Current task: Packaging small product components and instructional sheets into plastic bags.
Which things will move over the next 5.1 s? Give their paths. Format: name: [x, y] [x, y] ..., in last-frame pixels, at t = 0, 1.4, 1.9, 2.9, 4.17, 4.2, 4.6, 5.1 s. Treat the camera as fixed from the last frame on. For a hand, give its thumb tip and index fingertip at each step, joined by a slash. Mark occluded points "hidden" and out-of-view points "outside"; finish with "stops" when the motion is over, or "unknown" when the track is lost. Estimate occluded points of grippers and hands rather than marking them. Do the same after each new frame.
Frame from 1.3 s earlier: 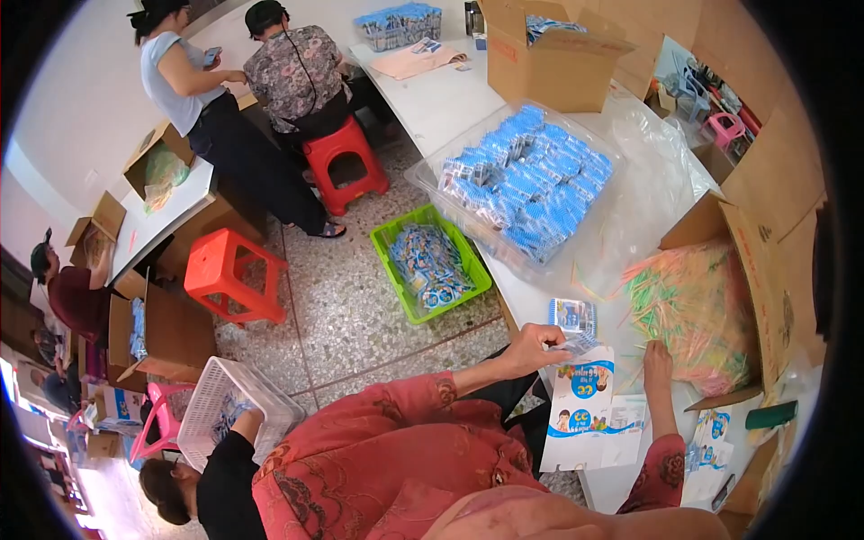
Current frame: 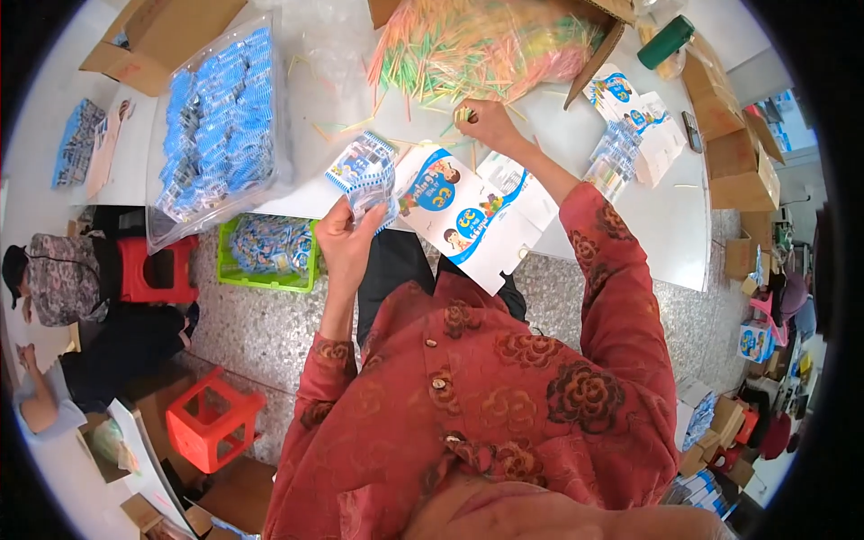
small blue-and-clear plastic bag: [373, 197] [416, 188] [428, 176] [424, 157] [420, 175] [420, 175] [394, 178] [408, 179]
bunch of yellow, green and pink sticks: [466, 116] [447, 146] [451, 147] [436, 124] [417, 184] [418, 184] [395, 187] [406, 189]
left hand: [378, 207]/[374, 191] [419, 197]/[410, 197] [426, 188]/[419, 184] [432, 162]/[433, 151] [423, 186]/[421, 171] [423, 189]/[421, 174] [399, 191]/[396, 177] [410, 196]/[408, 182]
right hand: [457, 122]/[456, 114] [438, 161]/[434, 153] [443, 162]/[440, 151] [436, 134]/[420, 110] [435, 169]/[431, 159] [436, 171]/[432, 161] [479, 145]/[466, 135] [447, 139]/[445, 134]

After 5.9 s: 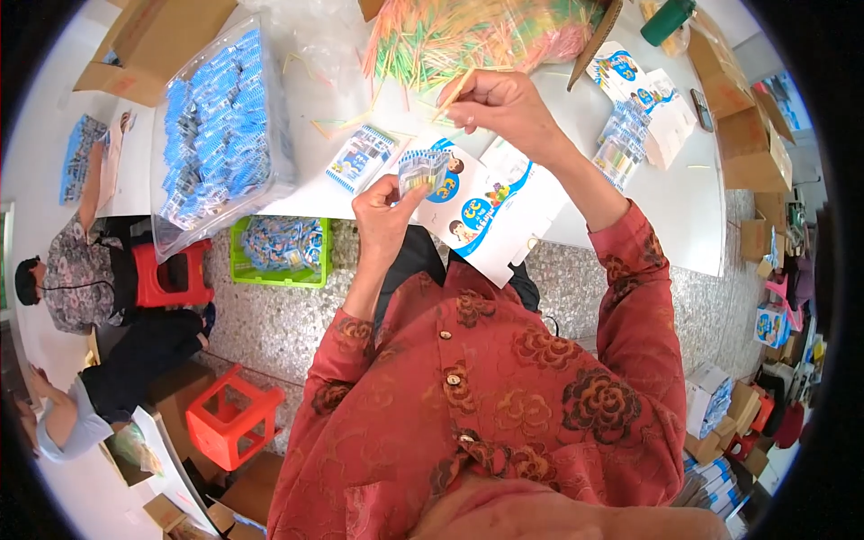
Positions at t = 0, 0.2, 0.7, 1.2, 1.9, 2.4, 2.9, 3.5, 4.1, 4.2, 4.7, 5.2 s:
small blue-and-clear plastic bag: [423, 173] [425, 170] [423, 175] [418, 171] [477, 159] [615, 163] [620, 160] stops
small blue-and-clear plastic bag: [362, 157] [362, 157] [362, 157] [362, 157] [362, 157] [362, 157] [362, 157] [362, 157] [362, 157] [362, 157] [426, 149] [396, 171]
few yellow and orange sticks: [454, 96] [442, 119] [434, 137] [421, 167] hidden hidden hidden hidden hidden hidden hidden hidden
left hand: [421, 187]/[415, 190] [422, 186]/[417, 189] [422, 190]/[415, 191] [423, 188]/[418, 184] [422, 192]/[418, 173] [353, 171]/[340, 154] [380, 166]/[353, 146] [366, 156]/[349, 144] [359, 146]/[353, 140] [356, 145]/[352, 139] [404, 172]/[405, 171] [394, 195]/[395, 192]
right hand: [449, 112]/[442, 107] [442, 134]/[435, 127] [439, 152]/[435, 151] [433, 146]/[416, 138] [488, 165]/[488, 152] [624, 157]/[631, 148] [634, 154]/[643, 141] [555, 134]/[550, 117] [492, 151]/[481, 141] [493, 152]/[482, 142] [427, 149]/[420, 139] [398, 172]/[404, 161]

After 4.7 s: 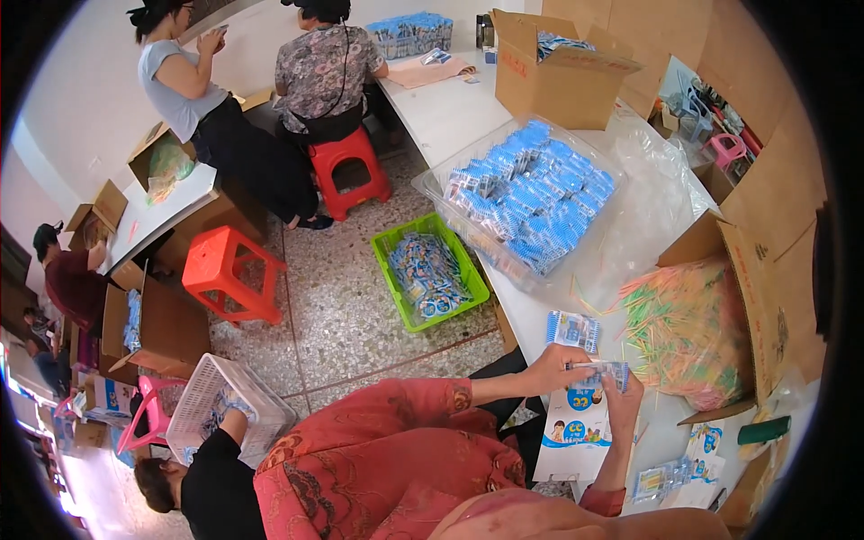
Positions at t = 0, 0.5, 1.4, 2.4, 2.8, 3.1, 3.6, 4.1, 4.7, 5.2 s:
small blue-and-clear plastic bag: [606, 374] [581, 364] [576, 374] [561, 379] [556, 362] [551, 359] [555, 366] stops
bunch of mostly green sticks: hidden hidden hidden hidden hidden hidden hidden hidden [636, 333] [662, 371]
left hand: [589, 371]/[585, 370] [570, 373]/[569, 372] [566, 385]/[564, 380] [561, 385]/[567, 379] [556, 369]/[557, 366] [550, 366]/[552, 363] [553, 372]/[556, 367] [553, 374]/[555, 369] stops
right hand: [609, 376]/[611, 367] [592, 369]/[595, 367] [600, 391]/[614, 370] [579, 391]/[584, 390] [654, 359]/[661, 354] [657, 346]/[662, 345] [659, 348]/[661, 335] [648, 346]/[649, 327] [635, 348]/[637, 339] [645, 363]/[645, 369]

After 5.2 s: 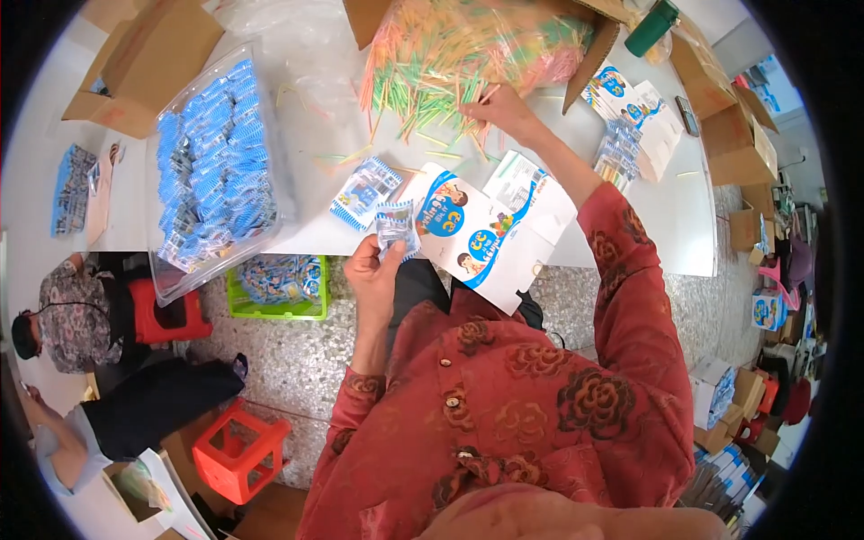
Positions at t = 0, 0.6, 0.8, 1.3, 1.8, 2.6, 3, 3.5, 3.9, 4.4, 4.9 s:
small blue-and-clear plastic bag: [396, 228] [428, 228] [437, 231] [449, 227] [455, 216] [476, 209] [493, 191] [483, 201] [464, 200] [489, 200] [486, 214]
bunch of mostly green sticks: [483, 99] [476, 149] [481, 155] [492, 134] [508, 128] [485, 165] [483, 172] [460, 179] [445, 183] [458, 191] [456, 207]
left hand: [400, 244]/[398, 237] [414, 237]/[411, 230] [419, 238]/[415, 231] [427, 237]/[424, 228] [431, 228]/[429, 220] [442, 214]/[441, 210] [454, 197]/[456, 189] [445, 200]/[449, 188] [433, 197]/[437, 186] [418, 192]/[425, 183] [443, 212]/[438, 198]
right hand: [459, 115]/[468, 116] [463, 157]/[464, 146] [468, 159]/[468, 149] [475, 144]/[483, 131] [475, 145]/[474, 138] [454, 184]/[454, 173] [467, 144]/[451, 148] [491, 91]/[468, 107] [479, 126]/[478, 119] [469, 161]/[464, 158] [466, 187]/[454, 174]

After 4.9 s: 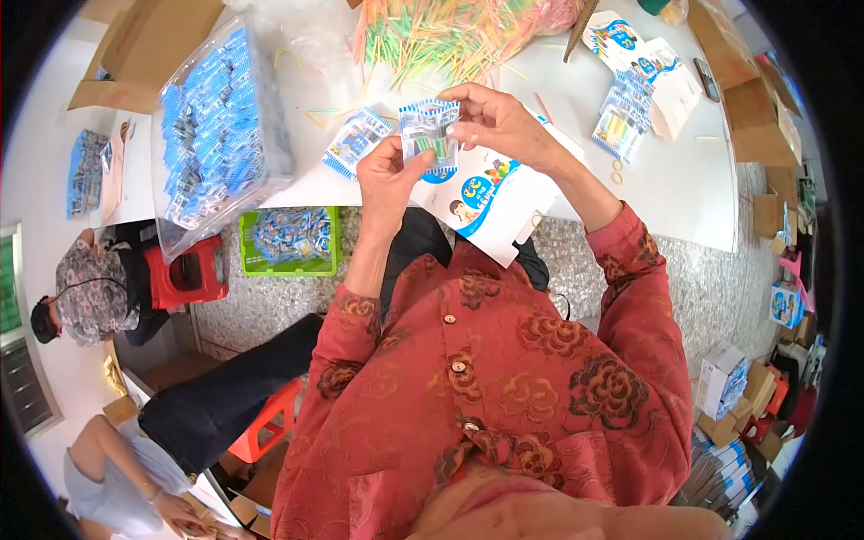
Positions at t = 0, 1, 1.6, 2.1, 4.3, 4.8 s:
small blue-and-clear plastic bag: [429, 134] [619, 132] [610, 128] stops
small blue-and-clear plastic bag: [356, 142] [356, 142] [365, 133] [370, 133] [417, 175] [422, 171]
bunch of mostly green sticks: [431, 144] [615, 136] [612, 138] stops
left hand: [430, 156]/[426, 143] [344, 143]/[331, 128] [365, 152]/[343, 133] [356, 139]/[346, 136] [417, 190]/[407, 191] [414, 190]/[406, 187]
right hand: [449, 129]/[439, 117] [620, 131]/[632, 117] [566, 121]/[570, 97] [397, 124]/[396, 101] [427, 186]/[433, 174] [440, 153]/[438, 144]

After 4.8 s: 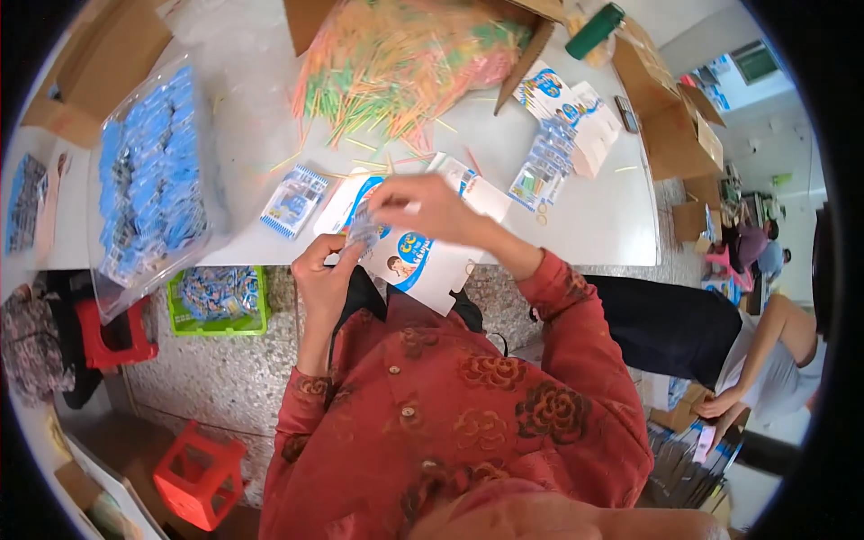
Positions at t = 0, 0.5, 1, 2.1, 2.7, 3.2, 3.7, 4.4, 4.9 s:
small blue-and-clear plastic bag: [363, 229] [339, 230] [344, 232] [348, 230] [357, 228] [369, 225] [368, 231] [366, 236] [372, 230]
bunch of yellow and pink sticks: hidden hidden [394, 124] [416, 108] [410, 138] [400, 167] [397, 173] [408, 197] [396, 181]
left hand: [353, 247]/[345, 245] [338, 250]/[333, 250] [342, 251]/[336, 251] [344, 248]/[339, 249] [349, 245]/[345, 244] [358, 244]/[352, 243] [363, 248]/[347, 258] [365, 248]/[359, 247] [367, 248]/[363, 245]
right hand: [382, 211]/[379, 202] [415, 131]/[402, 125] [410, 132]/[400, 124] [405, 124]/[408, 121] [397, 149]/[397, 143] [387, 184]/[380, 179] [382, 193]/[373, 188] [388, 213]/[383, 207] [383, 205]/[378, 197]

